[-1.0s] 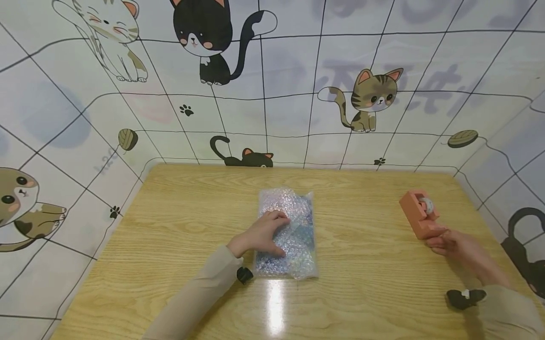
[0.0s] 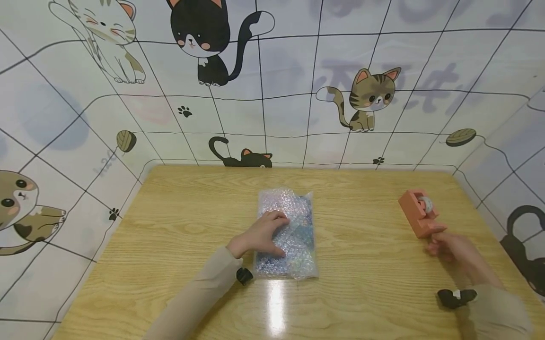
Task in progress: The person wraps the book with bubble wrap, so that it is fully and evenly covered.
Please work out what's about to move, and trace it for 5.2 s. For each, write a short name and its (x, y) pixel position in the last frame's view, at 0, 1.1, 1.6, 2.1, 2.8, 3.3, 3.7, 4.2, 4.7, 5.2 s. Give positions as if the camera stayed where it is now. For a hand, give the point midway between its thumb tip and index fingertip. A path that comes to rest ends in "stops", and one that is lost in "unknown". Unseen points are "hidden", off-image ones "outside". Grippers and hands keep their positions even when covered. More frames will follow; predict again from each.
piece of clear tape: hidden hidden hidden hidden hidden hidden hidden (431, 241) (421, 236) (390, 226)
right hand: (434, 242) (434, 238) (435, 241) (435, 241) (434, 240) (436, 239) (437, 239) (436, 244) (428, 232) (397, 217)

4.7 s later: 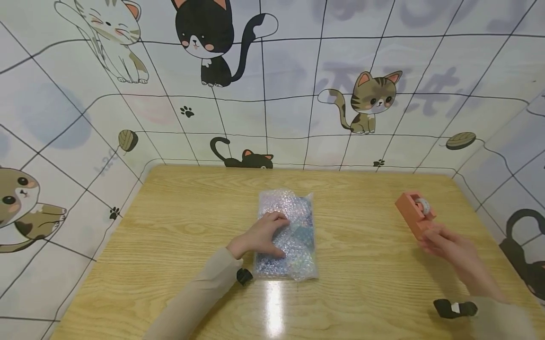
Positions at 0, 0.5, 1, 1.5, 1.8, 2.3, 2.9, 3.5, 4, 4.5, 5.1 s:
piece of clear tape: (421, 238) (391, 228) (358, 221) (328, 220) (312, 221) (300, 220) (294, 224) (293, 227) (292, 230) stops
right hand: (428, 233) (398, 219) (364, 212) (333, 213) (315, 218) (306, 226) (302, 231) (300, 235) (297, 235) (297, 237) (300, 243)

